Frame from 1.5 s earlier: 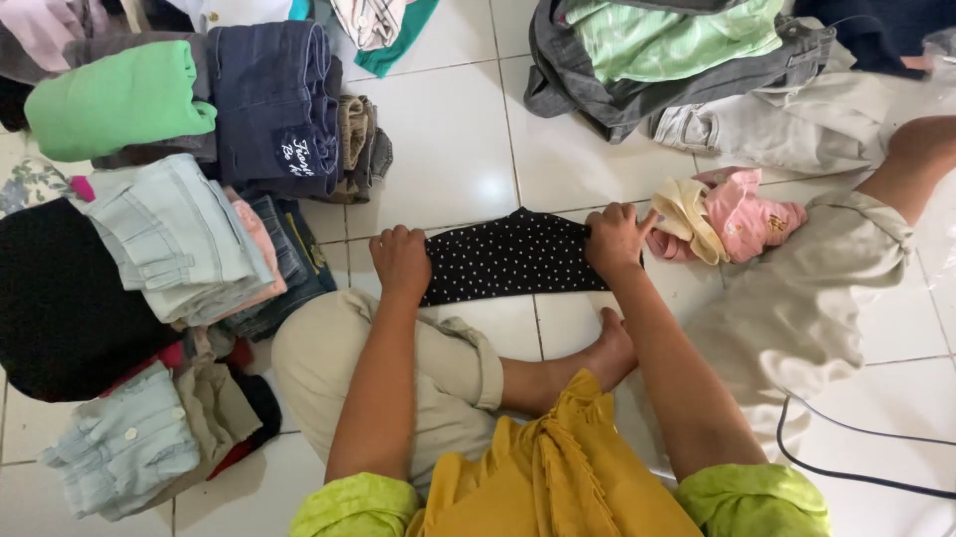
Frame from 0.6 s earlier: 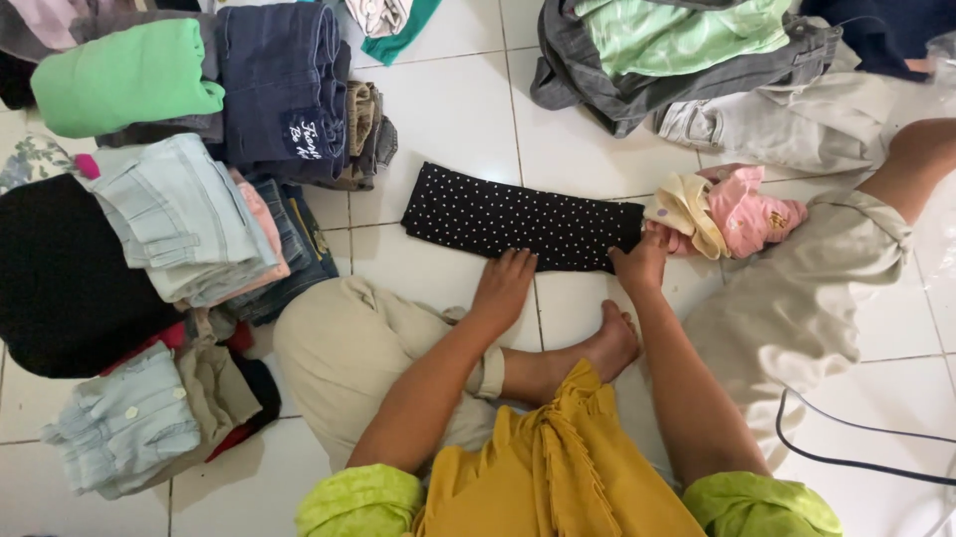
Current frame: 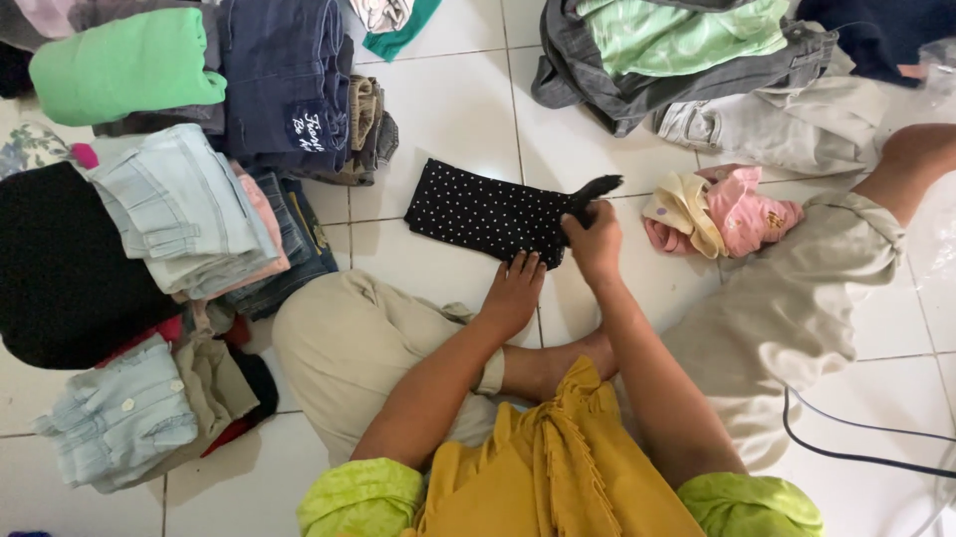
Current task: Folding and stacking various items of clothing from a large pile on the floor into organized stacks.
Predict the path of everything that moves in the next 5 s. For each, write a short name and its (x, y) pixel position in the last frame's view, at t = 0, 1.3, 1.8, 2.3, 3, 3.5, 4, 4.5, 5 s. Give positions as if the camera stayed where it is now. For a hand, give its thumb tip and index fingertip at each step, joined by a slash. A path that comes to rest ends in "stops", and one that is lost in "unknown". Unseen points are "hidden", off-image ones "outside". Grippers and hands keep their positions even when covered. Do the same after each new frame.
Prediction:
black polka-dot leggings: (508, 216) (494, 213) (494, 214) (497, 211) (522, 229) (529, 229) (515, 230) (516, 226) (513, 236)
left hand: (529, 294)/(541, 264) (499, 237)/(498, 222) (496, 245)/(505, 236) (525, 258)/(525, 235) (569, 287)/(544, 243) (489, 238)/(489, 235) (483, 238)/(486, 225) (490, 241)/(476, 231) (496, 249)/(479, 244)
right hand: (571, 217)/(589, 212) (540, 269)/(552, 233) (547, 262)/(541, 245) (540, 261)/(557, 247) (535, 244)/(552, 241) (484, 261)/(495, 248) (504, 239)/(513, 213) (493, 258)/(502, 215) (493, 269)/(498, 223)

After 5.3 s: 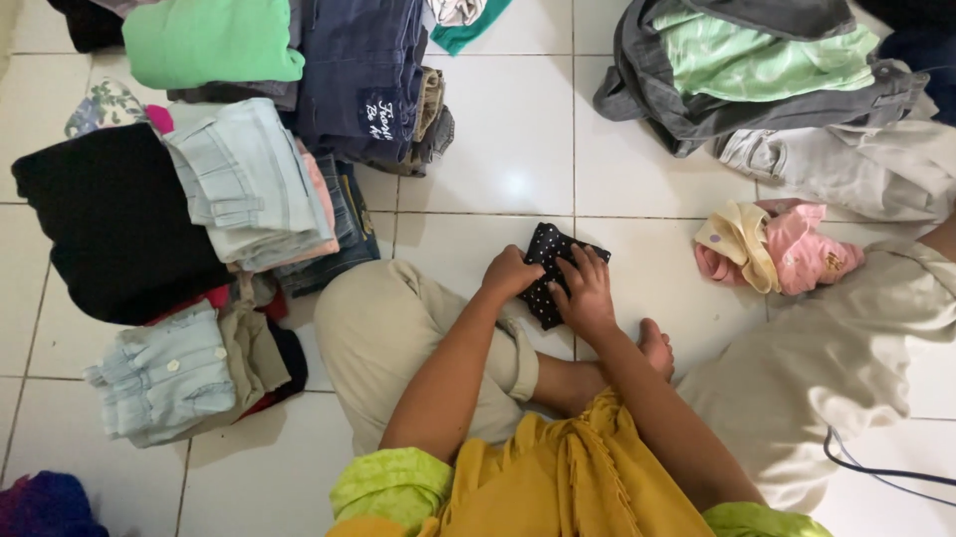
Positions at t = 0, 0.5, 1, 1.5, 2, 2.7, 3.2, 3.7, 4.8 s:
black polka-dot leggings: (557, 268) (561, 264) (571, 262) (580, 277) (576, 278) (487, 247) (230, 148) (244, 166) (221, 172)
cream shorts with purple dots: (741, 245) (741, 245) (741, 245) (741, 245) (741, 245) (741, 245) (741, 245) (741, 245) (658, 255)
left hand: (540, 271)/(521, 260) (563, 267)/(547, 253) (590, 333)/(604, 297) (558, 289)/(549, 261) (555, 290)/(535, 265) (478, 253)/(470, 245) (199, 184)/(163, 183) (209, 216)/(183, 203) (547, 264)/(553, 267)
right hand: (550, 281)/(558, 256) (572, 273)/(588, 257) (592, 267)/(600, 266) (609, 275)/(620, 237) (591, 275)/(601, 245) (518, 248)/(522, 249) (264, 169)/(262, 135) (368, 211)/(372, 174) (562, 303)/(568, 283)

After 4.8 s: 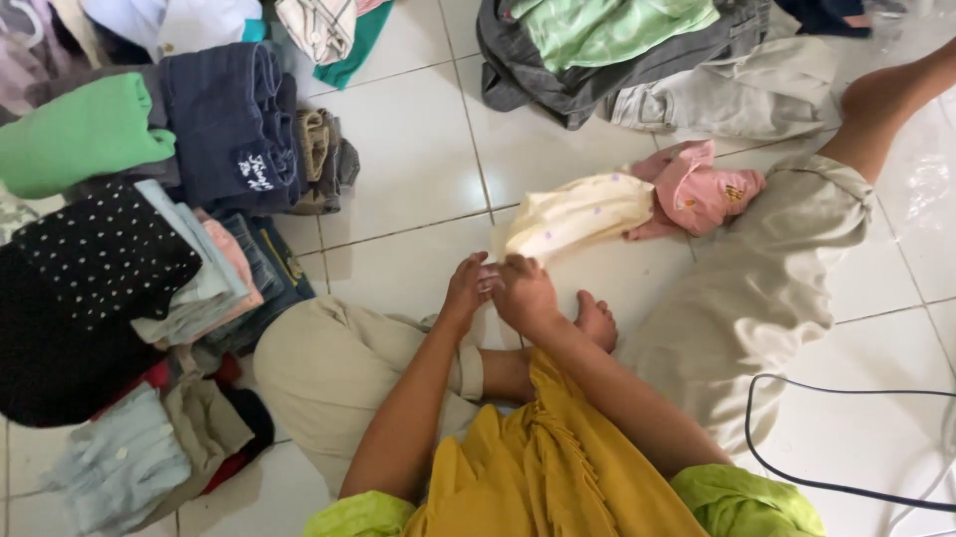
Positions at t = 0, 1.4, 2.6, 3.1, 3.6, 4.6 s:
cream shorts with purple dots: (572, 218) (470, 262) (533, 103) (502, 207) (506, 211) (493, 212)
left hand: (474, 254)/(486, 255) (513, 276)/(505, 238) (371, 121)/(394, 114) (433, 259)/(440, 261) (452, 281)/(457, 255) (474, 284)/(467, 286)
right hand: (497, 287)/(497, 267) (524, 258)/(524, 242) (647, 119)/(651, 108) (536, 284)/(536, 279) (536, 291)/(535, 284) (601, 231)/(601, 225)

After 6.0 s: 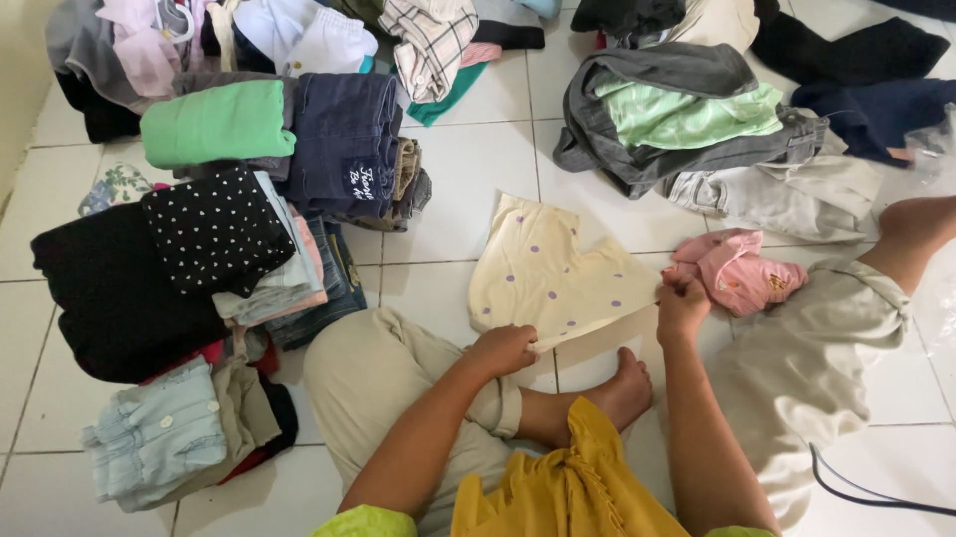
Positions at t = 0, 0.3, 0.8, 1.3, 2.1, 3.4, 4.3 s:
cream shorts with purple dots: (553, 279) (530, 266) (523, 258) (542, 269) (550, 303) (554, 247) (546, 291)
left hand: (533, 354)/(531, 343) (511, 332)/(504, 321) (479, 311)/(474, 304) (489, 312)/(478, 300) (507, 320)/(500, 312) (504, 266)/(503, 267) (490, 324)/(489, 316)
right hand: (664, 288)/(666, 277) (621, 225)/(620, 213) (522, 272)/(529, 242) (529, 319)/(548, 283) (591, 295)/(583, 261) (638, 255)/(633, 247) (605, 316)/(604, 296)

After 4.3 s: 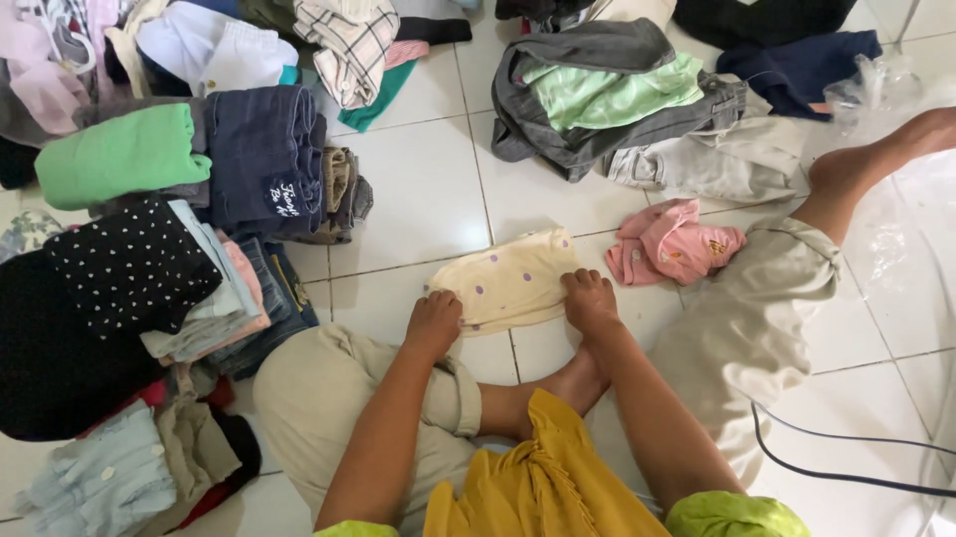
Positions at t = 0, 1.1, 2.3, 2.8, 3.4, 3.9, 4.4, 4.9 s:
cream shorts with purple dots: (508, 282) (504, 280) (523, 277) (533, 279) (525, 284) (520, 291) (505, 295) (505, 297)
left hand: (455, 321)/(453, 313) (460, 326)/(452, 322) (483, 358)/(495, 317) (474, 327)/(462, 328) (487, 317)/(487, 302) (493, 301)/(484, 297) (485, 290)/(472, 289) (478, 290)/(471, 288)
right hand: (569, 299)/(566, 280) (546, 308)/(549, 288) (554, 297)/(547, 258) (492, 349)/(494, 323) (511, 332)/(508, 323) (526, 311)/(534, 306) (519, 293)/(524, 288) (529, 291)/(538, 266)

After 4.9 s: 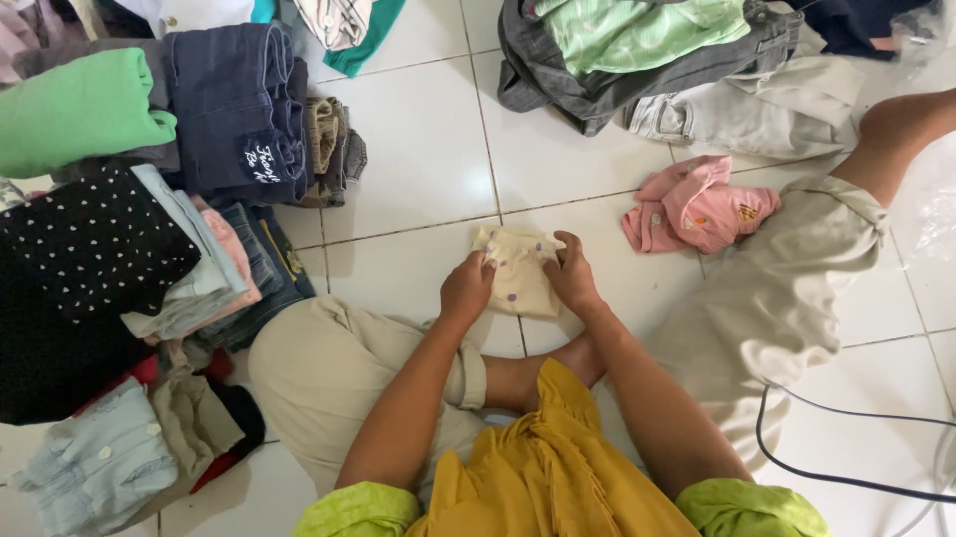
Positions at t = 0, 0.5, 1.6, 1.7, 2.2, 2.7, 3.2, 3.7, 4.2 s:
cream shorts with purple dots: (520, 270) (512, 267) (517, 262) (492, 257) (459, 284) (466, 277) (515, 275) (510, 276) (303, 139)
left hand: (491, 263)/(483, 259) (495, 269)/(482, 261) (454, 261)/(438, 266) (458, 273)/(472, 281) (411, 249)/(463, 247) (415, 256)/(458, 249) (450, 261)/(462, 268) (481, 271)/(471, 273) (300, 161)/(252, 166)
right hand: (547, 263)/(557, 235) (530, 269)/(537, 240) (501, 286)/(502, 260) (505, 269)/(504, 260) (497, 325)/(448, 311) (512, 279)/(489, 288) (549, 275)/(579, 248) (537, 279)/(546, 254) (360, 127)/(348, 79)

